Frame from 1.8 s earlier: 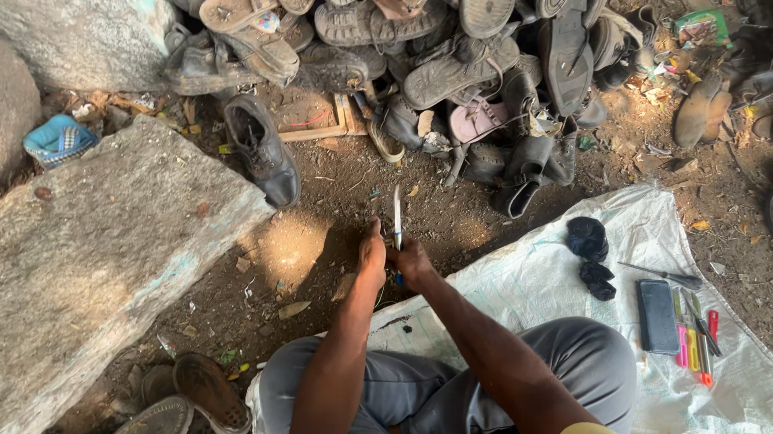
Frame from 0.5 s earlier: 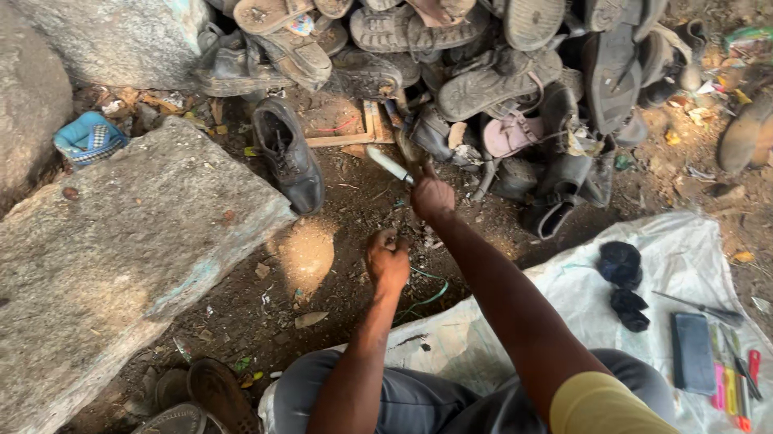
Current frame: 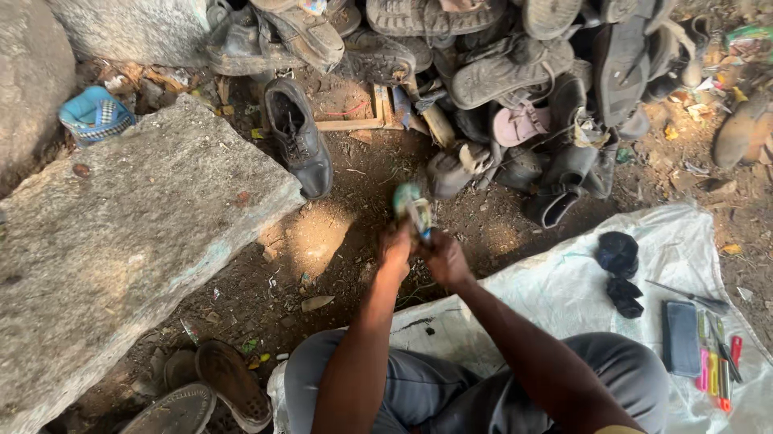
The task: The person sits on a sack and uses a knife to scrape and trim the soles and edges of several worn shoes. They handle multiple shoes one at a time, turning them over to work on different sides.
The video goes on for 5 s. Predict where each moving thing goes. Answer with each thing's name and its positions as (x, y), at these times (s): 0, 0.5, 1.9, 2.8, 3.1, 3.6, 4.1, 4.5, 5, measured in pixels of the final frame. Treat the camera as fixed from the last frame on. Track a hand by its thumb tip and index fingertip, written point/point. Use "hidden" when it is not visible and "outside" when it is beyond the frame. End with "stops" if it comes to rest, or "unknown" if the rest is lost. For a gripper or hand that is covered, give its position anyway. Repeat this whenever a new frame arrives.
knife with blue handle: (418, 222) (481, 231) (444, 252) (531, 204) (493, 221) (438, 241) (417, 247) (415, 233) (413, 236)
small teal and cream clog: (412, 206) (354, 206) outside stops
small worn dark lace-up shoe: (457, 170) (457, 170) (457, 170) (417, 198) (395, 205) (399, 196) (403, 192) (417, 206) (412, 202)
left hand: (405, 221)/(407, 223) (353, 220)/(353, 216) (210, 409)/(175, 391) (407, 202)/(398, 210) (390, 233)/(366, 222) (383, 230)/(375, 216) (389, 232)/(382, 221) (389, 235)/(390, 229) (386, 240)/(386, 219)
right hand: (423, 242)/(426, 241) (471, 257)/(471, 250) (451, 266)/(459, 259) (547, 228)/(546, 222) (510, 239)/(513, 241) (454, 260)/(458, 255) (434, 262)/(437, 266) (434, 245)/(433, 268) (428, 244)/(433, 264)

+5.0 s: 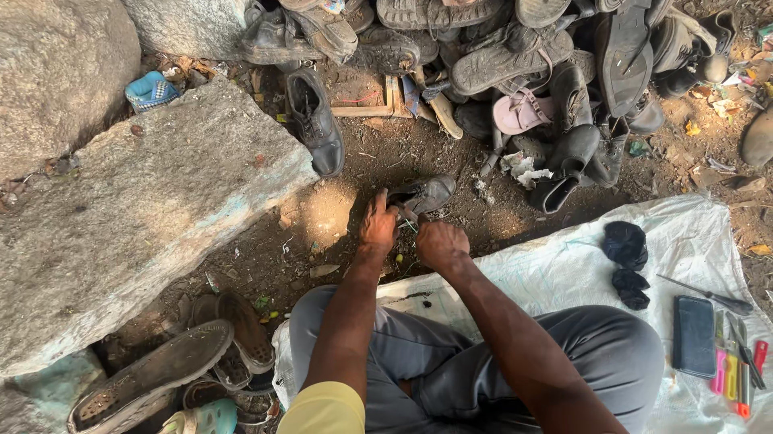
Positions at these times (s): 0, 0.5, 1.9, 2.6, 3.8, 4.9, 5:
knife with blue handle: (412, 219) (420, 218) (413, 223) (428, 238) (424, 240) (428, 250) (431, 251)
small worn dark lace-up shoe: (420, 197) (417, 195) (424, 200) (419, 204) (425, 213) (421, 207) (421, 205)
right hand: (425, 227)/(431, 246) (436, 231)/(431, 216) (418, 234)/(418, 214) (434, 242)/(424, 222) (431, 265)/(427, 234) (430, 250)/(434, 255) (433, 251)/(434, 267)

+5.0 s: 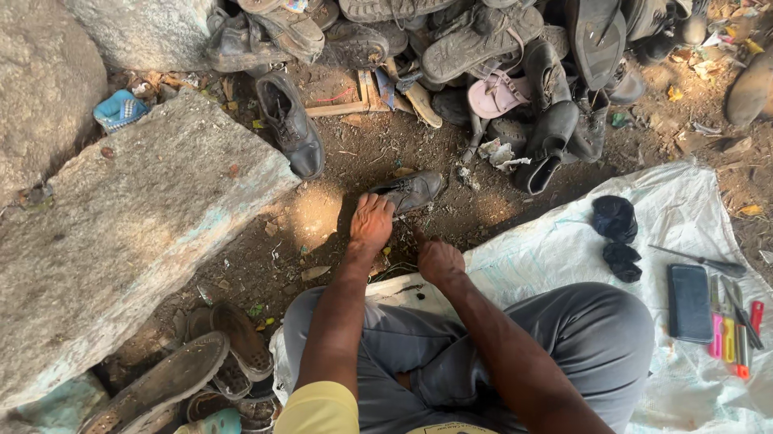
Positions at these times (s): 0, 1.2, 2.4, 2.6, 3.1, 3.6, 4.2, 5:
knife with blue handle: (422, 239) hidden (402, 215) (402, 221) (403, 224) (407, 234) (405, 235) (394, 237)
small worn dark lace-up shoe: (407, 194) (408, 197) (394, 179) (391, 179) (389, 178) (392, 188) (397, 185) (397, 184)
left hand: (386, 211)/(386, 208) (379, 216)/(385, 212) (393, 208)/(389, 208) (393, 212)/(391, 207) (394, 210)/(391, 205) (407, 214)/(396, 188) (410, 199)/(405, 163) (408, 194)/(406, 164)
right hand: (422, 239)/(426, 254) (427, 244)/(427, 247) (411, 234)/(409, 207) (406, 235)/(403, 213) (412, 250)/(410, 228) (417, 249)/(411, 227) (412, 246)/(412, 226) (400, 257)/(401, 232)

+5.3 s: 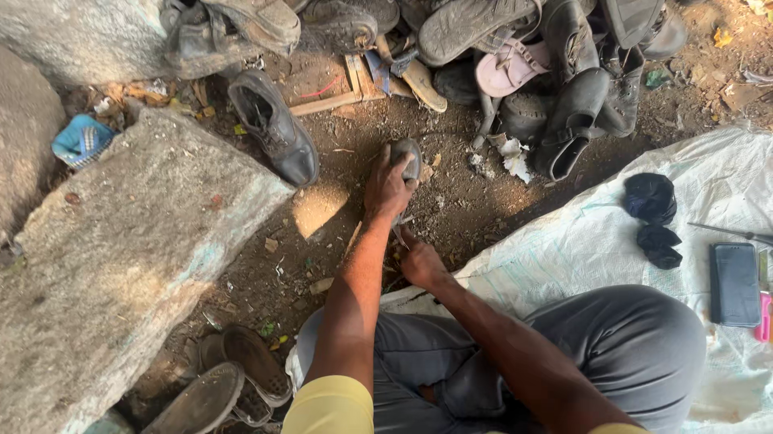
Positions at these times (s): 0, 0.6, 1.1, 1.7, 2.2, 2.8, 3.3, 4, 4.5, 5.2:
knife with blue handle: (400, 235) (402, 242) (410, 242) (437, 215) (429, 217) (432, 224) (418, 218) (422, 238) (427, 247) (422, 227)
small worn dark lace-up shoe: (402, 172) (401, 175) (402, 178) (420, 184) (401, 176) (403, 176) (407, 180) (426, 185) (427, 193) (372, 186)
left hand: (414, 183)/(409, 151) (414, 178)/(405, 149) (397, 219)/(383, 205) (410, 215)/(404, 199) (411, 208)/(402, 201) (416, 213)/(412, 208) (408, 223)/(409, 216) (408, 206)/(403, 204) (418, 214)/(410, 213) (417, 208)/(406, 202)
right hand: (405, 254)/(406, 231) (406, 260)/(409, 234) (412, 257)/(417, 233) (443, 236)/(446, 208) (428, 234)/(433, 204) (430, 233)/(427, 227) (424, 224)/(423, 218) (426, 244)/(426, 239) (423, 262)/(429, 256) (428, 240)/(426, 236)

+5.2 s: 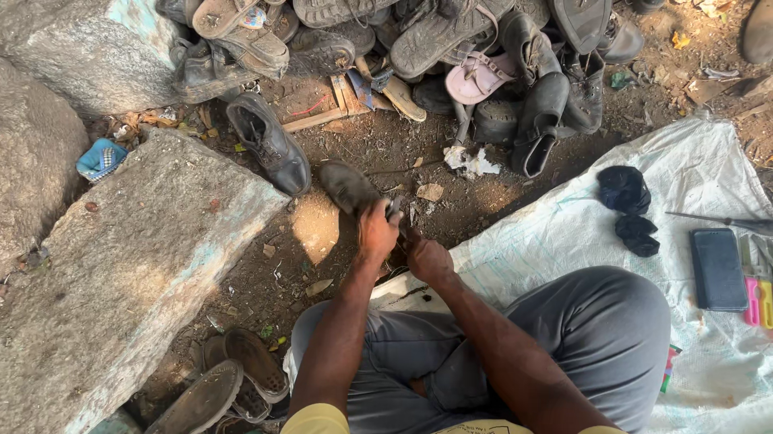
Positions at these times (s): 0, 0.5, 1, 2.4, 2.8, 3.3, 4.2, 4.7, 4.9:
knife with blue handle: (407, 229) (405, 226) (398, 225) (392, 248) (425, 219) (419, 221) (415, 220) (410, 220) (407, 226)
small worn dark lace-up shoe: (356, 193) (363, 181) (358, 176) (358, 177) (352, 205) stops
left hand: (400, 211)/(390, 206) (405, 208)/(398, 205) (403, 204)/(395, 200) (397, 214)/(384, 205) (406, 202)/(397, 200) (406, 195)/(399, 196) (406, 190)/(398, 194) stops
right hand: (413, 241)/(412, 238) (400, 229)/(400, 222) (394, 233)/(394, 223) (393, 254)/(395, 249) (421, 238)/(427, 230) (415, 242)/(417, 233) (411, 226)/(417, 214) (407, 226)/(411, 214) (404, 230)/(411, 217)

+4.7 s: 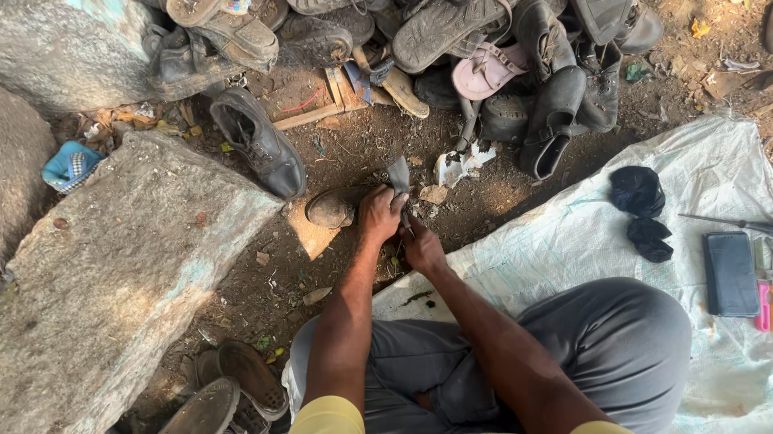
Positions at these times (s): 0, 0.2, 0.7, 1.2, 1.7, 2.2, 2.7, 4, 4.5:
knife with blue handle: (407, 223) (404, 230) (418, 221) (411, 222) (409, 225) (411, 241) (402, 243) (400, 253) (395, 232)
small worn dark lace-up shoe: (344, 207) (344, 208) (360, 229) (378, 209) (381, 206) (383, 207) (386, 213) (380, 207) (379, 205)
left hand: (402, 194)/(395, 196) (400, 191)/(394, 197) (401, 200)/(390, 202) (395, 213)/(392, 210) (398, 212)/(394, 203) (392, 208)/(388, 204) (388, 204)/(383, 201) (389, 215)/(375, 204) (379, 207)/(370, 202)
right hand: (405, 231)/(409, 217) (401, 234)/(408, 220) (416, 235)/(418, 229) (416, 228)/(415, 219) (411, 237)/(415, 220) (413, 254)/(417, 240) (404, 261)/(411, 243) (400, 269)/(409, 250) (399, 247)/(396, 232)

